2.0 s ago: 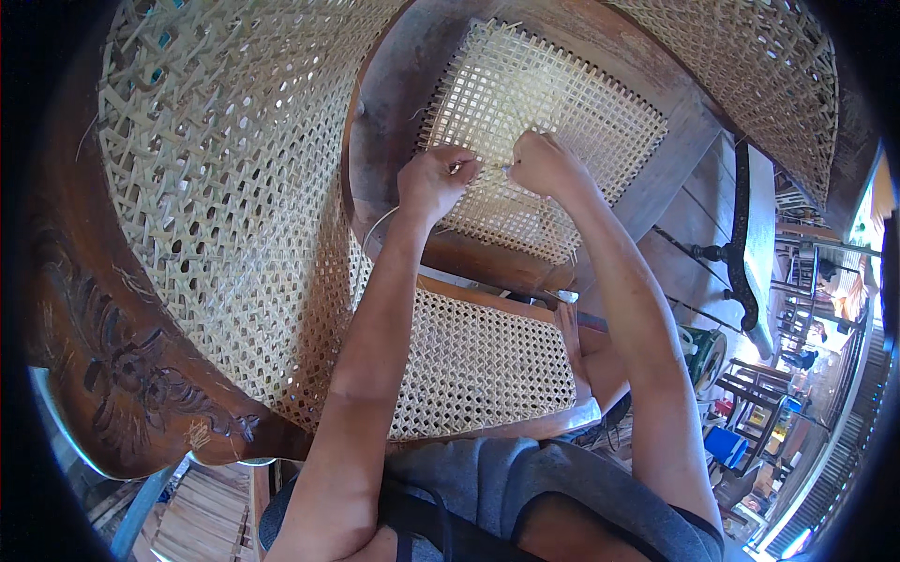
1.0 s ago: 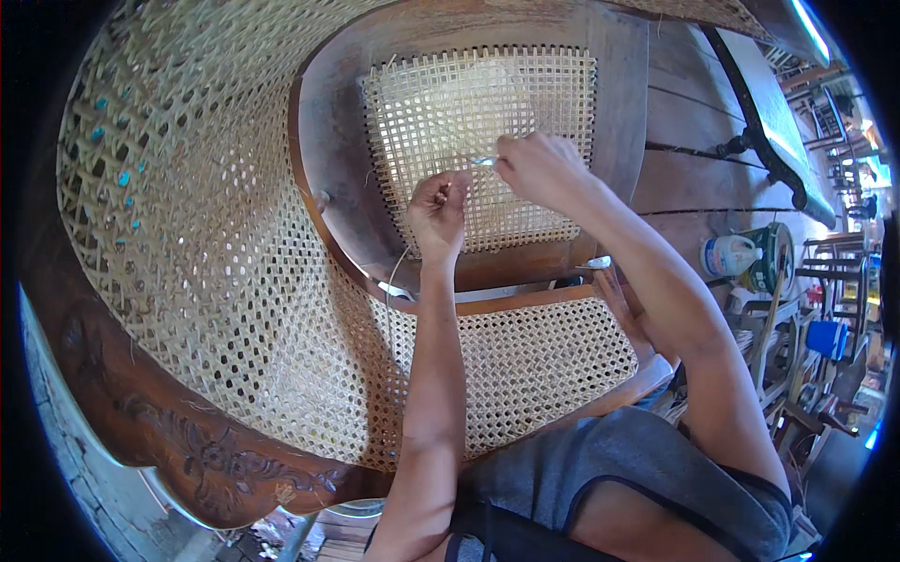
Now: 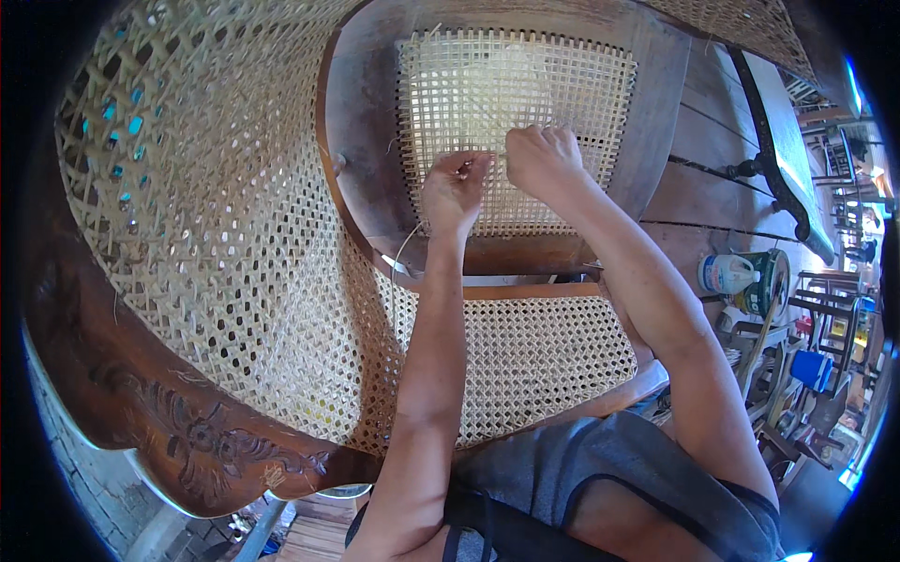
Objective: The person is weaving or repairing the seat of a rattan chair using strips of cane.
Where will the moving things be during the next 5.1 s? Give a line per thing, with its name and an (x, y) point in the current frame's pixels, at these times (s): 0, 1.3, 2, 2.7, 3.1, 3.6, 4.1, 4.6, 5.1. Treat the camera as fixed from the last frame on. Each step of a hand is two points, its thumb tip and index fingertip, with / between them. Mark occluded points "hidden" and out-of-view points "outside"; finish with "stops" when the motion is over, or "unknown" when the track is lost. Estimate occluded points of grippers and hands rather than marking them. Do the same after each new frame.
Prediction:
small metal weaving tool: (501, 155) (512, 148) (499, 148) (567, 122) (498, 135) (502, 138) (507, 141) stops
long thin cane strip: (481, 157) (494, 143) (488, 149) (533, 135) (484, 172) (484, 169) (509, 121) (493, 150) (495, 148)
left hand: (483, 164)/(478, 162) (495, 149)/(496, 153) (490, 151)/(485, 154) (491, 163)/(475, 160) (476, 176)/(471, 180) (484, 177)/(477, 173) (517, 121)/(520, 126) (489, 153)/(480, 161) (498, 150)/(489, 153)
right hand: (516, 157)/(520, 157) (530, 155)/(543, 163) (517, 155)/(518, 155) (571, 113)/(590, 129) (510, 164)/(506, 154) (609, 94)/(599, 83) (609, 108)/(607, 107) (539, 153)/(540, 151) (534, 146)/(535, 146)

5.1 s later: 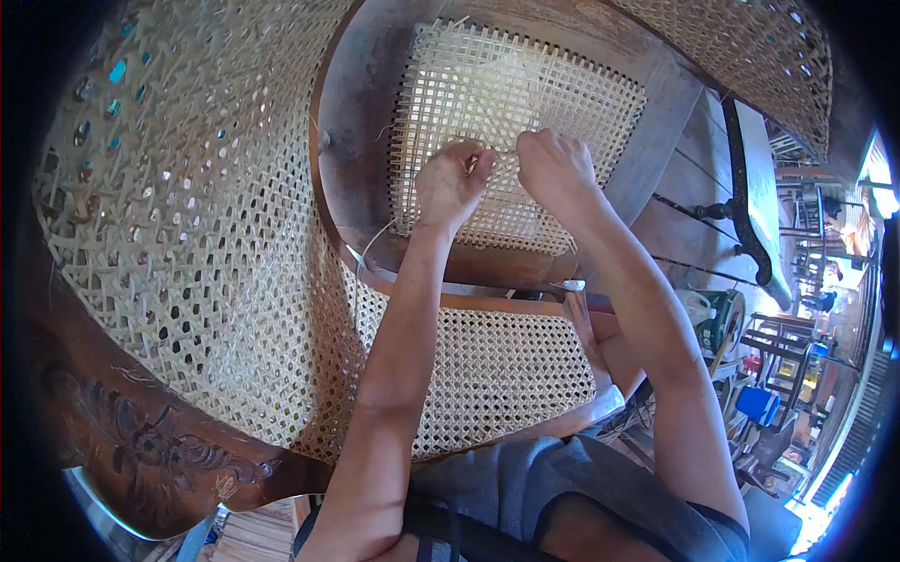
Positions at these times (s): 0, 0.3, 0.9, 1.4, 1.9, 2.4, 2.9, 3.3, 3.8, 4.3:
small metal weaving tool: (510, 153) (519, 151) (512, 154) (550, 144) (507, 143) (514, 142) (526, 146) (590, 122) hidden hidden
long thin cane strip: (489, 153) (498, 151) (466, 137) (528, 145) (489, 154) (495, 147) (511, 144) (547, 136) (491, 162) (595, 120)
left hand: (493, 156)/(481, 157) (503, 153)/(493, 151) (456, 146)/(458, 138) (524, 151)/(526, 146) (495, 153)/(491, 156) (494, 150)/(491, 152) (507, 149)/(500, 146) (503, 155)/(501, 148) (493, 161)/(488, 160) (576, 140)/(575, 125)
right hand: (532, 159)/(532, 159) (538, 154)/(537, 155) (526, 153)/(544, 162) (566, 158)/(571, 165) (529, 162)/(528, 160) (536, 152)/(533, 149) (544, 151)/(548, 156) (606, 128)/(609, 141) (607, 119)/(618, 137) (691, 128)/(696, 139)

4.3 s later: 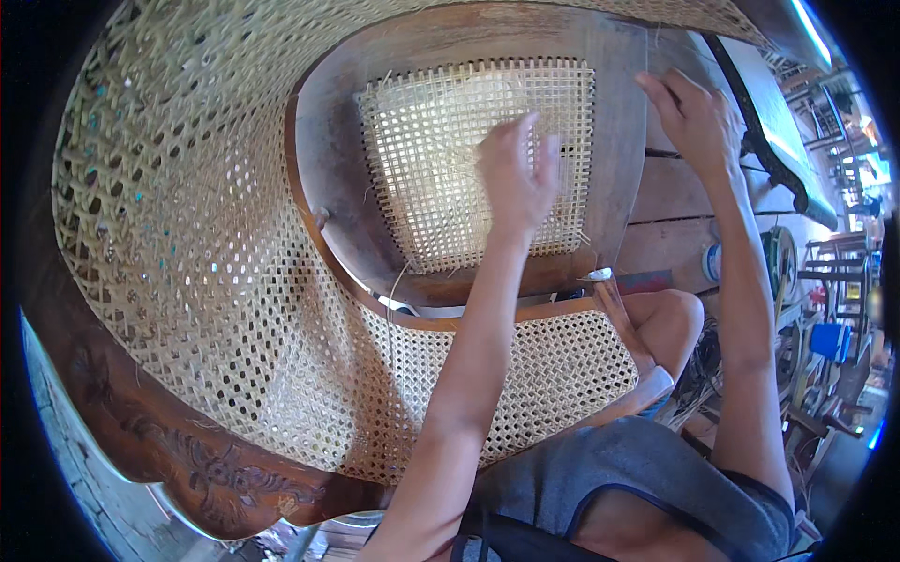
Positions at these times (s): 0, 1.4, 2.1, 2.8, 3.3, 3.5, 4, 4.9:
small metal weaving tool: hidden (503, 155) (515, 147) (502, 150) (506, 147) (509, 147) (518, 143) (553, 100)
long thin cane strip: (546, 115) (497, 159) (500, 152) (492, 153) (495, 152) (498, 152) (500, 159) (517, 144)
left hand: (535, 142)/(529, 127) (495, 164)/(489, 166) (502, 156)/(498, 156) (497, 154)/(497, 165) (498, 155)/(496, 166) (501, 155)/(498, 164) (508, 157)/(501, 150) (491, 167)/(488, 165)
right hand: (640, 81)/(657, 89) (529, 154)/(535, 153) (540, 158)/(539, 159) (519, 156)/(523, 154) (523, 151)/(527, 149) (527, 149)/(530, 150) (531, 146)/(543, 146) (545, 101)/(557, 108)

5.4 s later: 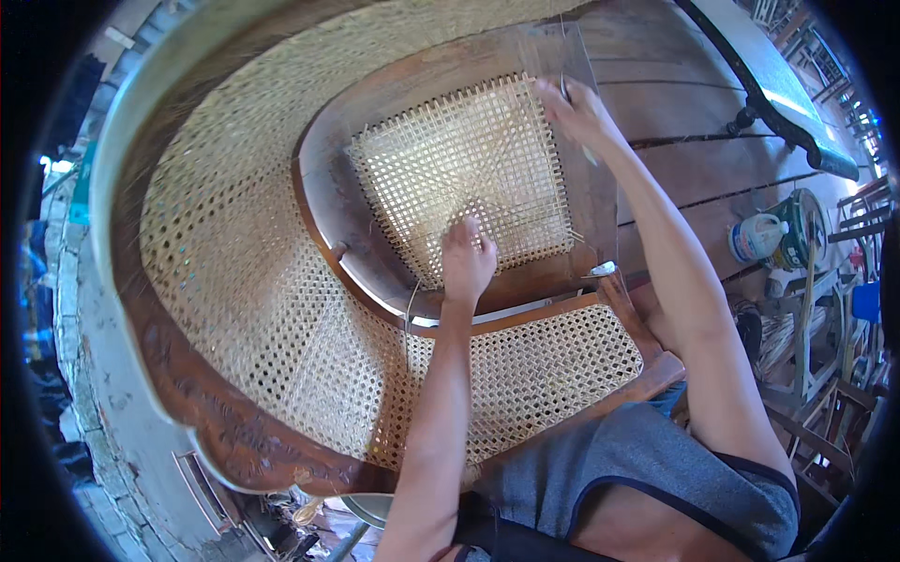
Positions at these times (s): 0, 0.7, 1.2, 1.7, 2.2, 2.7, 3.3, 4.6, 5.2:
small metal weaving tool: (565, 90) (650, 316) (636, 333) (617, 272) (550, 178) (501, 154) (497, 154) (487, 155) (494, 142)
long thin cane strip: (492, 183) (625, 286) (521, 151) (495, 128) (503, 134) (472, 159) (477, 164) (480, 163) (486, 154)
left hand: (486, 237)/(479, 226) (518, 325)/(510, 308) (506, 221)/(495, 208) (508, 136)/(500, 134) (512, 146)/(502, 134) (470, 165)/(468, 160) (478, 165)/(474, 169) (483, 160)/(482, 166) (487, 156)/(484, 156)
right hand: (545, 93)/(556, 94) (643, 333)/(650, 332) (638, 338)/(642, 353) (629, 278)/(629, 289) (565, 183)/(565, 178) (518, 158)/(521, 155) (507, 143)/(512, 143) (511, 156)/(513, 158) (510, 143)/(511, 139)

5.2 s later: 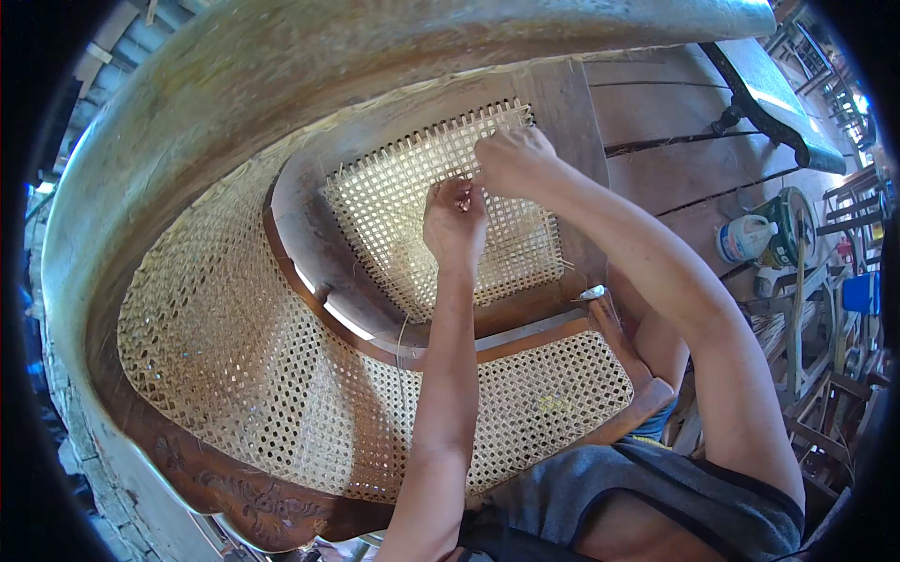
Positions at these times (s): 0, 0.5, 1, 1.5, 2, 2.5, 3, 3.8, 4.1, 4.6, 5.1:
small metal weaving tool: (477, 174) (499, 144) (477, 154) (535, 101) (496, 171) (471, 174) (484, 167) (576, 83) (505, 150) (475, 163) (498, 153)
long thin cane strip: (468, 187) (483, 172) (464, 197) (491, 142) (464, 181) (461, 179) (476, 171) (524, 114) (478, 157) (470, 170) (488, 158)
left hand: (470, 189)/(467, 189) (472, 192)/(460, 170) (461, 201)/(459, 203) (480, 181)/(469, 171) (459, 183)/(456, 178) (462, 181)/(457, 183) (478, 175)/(472, 176) (503, 154)/(498, 142) (478, 159)/(474, 154) (471, 171)/(472, 174) (484, 163)/(480, 165)
right hand: (494, 175)/(496, 169) (499, 159)/(505, 166) (479, 158)/(492, 158) (518, 110)/(532, 115) (516, 179)/(517, 175) (492, 174)/(490, 170) (496, 161)/(498, 158) (548, 98)/(572, 101) (523, 155)/(533, 156) (493, 165)/(492, 160) (511, 148)/(514, 141)

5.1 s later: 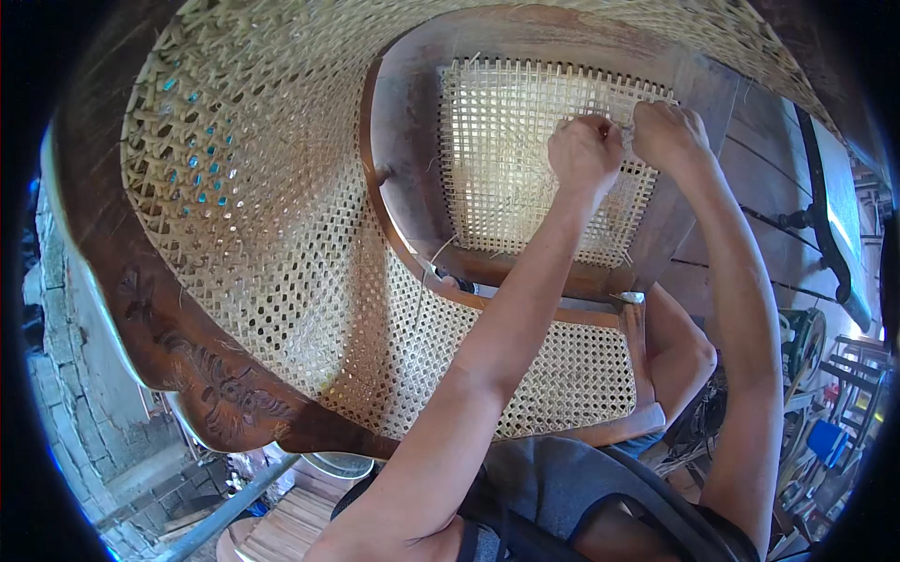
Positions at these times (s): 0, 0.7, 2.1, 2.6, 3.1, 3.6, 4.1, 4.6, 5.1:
small metal weaving tool: (627, 129) (724, 100) hidden (656, 115) (624, 117) (634, 118) (632, 114) (640, 118) hidden
long thin cane strip: (615, 128) (659, 105) (614, 132) (635, 114) (612, 118) (622, 118) (619, 116) (633, 120) (677, 110)
left hand: (610, 130)/(603, 130) (633, 134)/(622, 117) (613, 129)/(605, 123) (633, 114)/(632, 113) (613, 117)/(609, 120) (618, 119)/(616, 120) (614, 118)/(616, 120) (631, 122)/(627, 120) (666, 115)/(660, 102)
right hand: (644, 132)/(646, 127) (703, 101)/(711, 117) (669, 128)/(674, 132) (668, 125)/(673, 135) (639, 123)/(637, 120) (646, 118)/(650, 114) (646, 124)/(643, 121) (655, 125)/(658, 123) (703, 114)/(709, 135)

